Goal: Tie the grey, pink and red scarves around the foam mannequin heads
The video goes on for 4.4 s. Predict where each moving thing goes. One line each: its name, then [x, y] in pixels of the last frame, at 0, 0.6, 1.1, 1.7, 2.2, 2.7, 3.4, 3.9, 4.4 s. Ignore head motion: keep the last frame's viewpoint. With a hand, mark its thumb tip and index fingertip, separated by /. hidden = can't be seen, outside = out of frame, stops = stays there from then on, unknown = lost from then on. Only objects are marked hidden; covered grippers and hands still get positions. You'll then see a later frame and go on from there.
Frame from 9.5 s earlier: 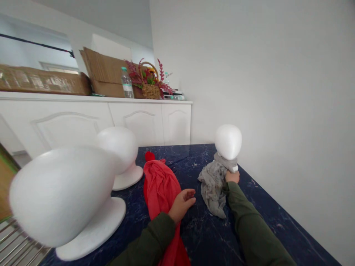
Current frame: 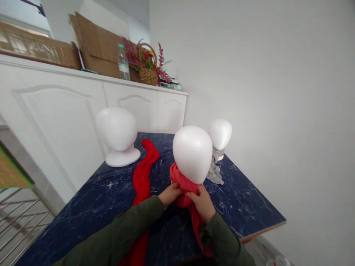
pink scarf: [186, 188] [188, 190] [188, 189] [187, 189] [188, 187] [188, 182] [232, 174] stops
red scarf: [142, 181] [142, 181] [142, 181] [142, 181] [142, 181] [142, 181] [142, 181] [142, 181] [153, 199]
white foam mannequin head: [192, 157] [192, 157] [192, 157] [192, 157] [192, 157] [190, 151] [240, 152] [244, 151] [244, 152]
right hand: [190, 192]/[189, 185] [196, 193]/[197, 189] [197, 195]/[198, 195] [196, 195]/[193, 186] unknown

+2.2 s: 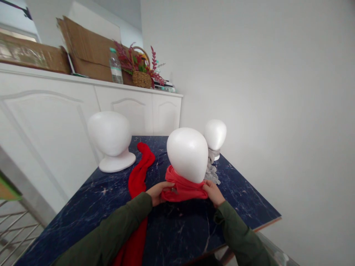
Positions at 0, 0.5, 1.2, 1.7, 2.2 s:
pink scarf: [185, 189] [185, 184] [228, 173] stops
red scarf: [138, 181] [138, 181] [138, 181] [138, 181] [149, 204]
white foam mannequin head: [187, 158] [186, 153] [235, 152] [238, 150] [238, 151]
left hand: [175, 185]/[175, 187] [176, 184]/[176, 187] [178, 187]/[179, 183] [162, 177]/[159, 172] [160, 179]/[165, 173]

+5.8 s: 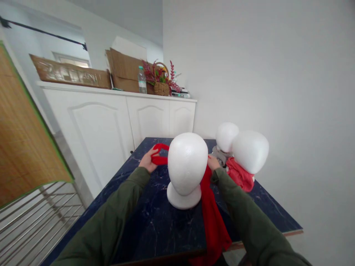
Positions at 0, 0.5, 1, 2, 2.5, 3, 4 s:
red scarf: [208, 196] [209, 194] [206, 210] [180, 208] [181, 208] [185, 211] [214, 214]
white foam mannequin head: [187, 168] [187, 168] [187, 168] [187, 168] [187, 168] [187, 168] [226, 173]
left hand: [158, 151]/[157, 148] [160, 172]/[158, 161] [171, 189]/[173, 185] [187, 207]/[192, 194] [182, 208]/[188, 204] [178, 196]/[183, 195] [202, 212]/[203, 191]

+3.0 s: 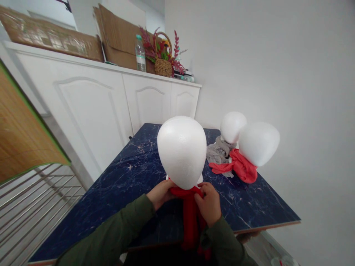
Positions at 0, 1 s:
red scarf: [189, 199] [217, 204]
white foam mannequin head: [182, 154] [234, 165]
left hand: [182, 185]/[186, 183] [206, 202]/[207, 180]
right hand: [198, 194]/[199, 198] [239, 194]/[235, 184]

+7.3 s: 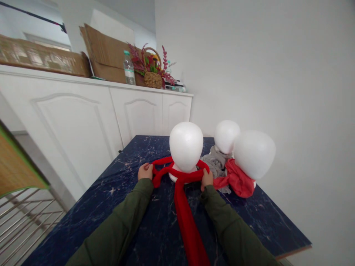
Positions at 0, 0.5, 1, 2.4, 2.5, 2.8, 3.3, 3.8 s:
red scarf: [182, 181] [195, 199] [194, 241] [158, 197] stops
white foam mannequin head: [186, 150] [186, 150] [186, 150] [185, 149] [182, 146] [174, 138] [119, 137] [122, 135]
left hand: [153, 166]/[152, 163] [172, 175]/[174, 172] [197, 219]/[202, 218] unknown

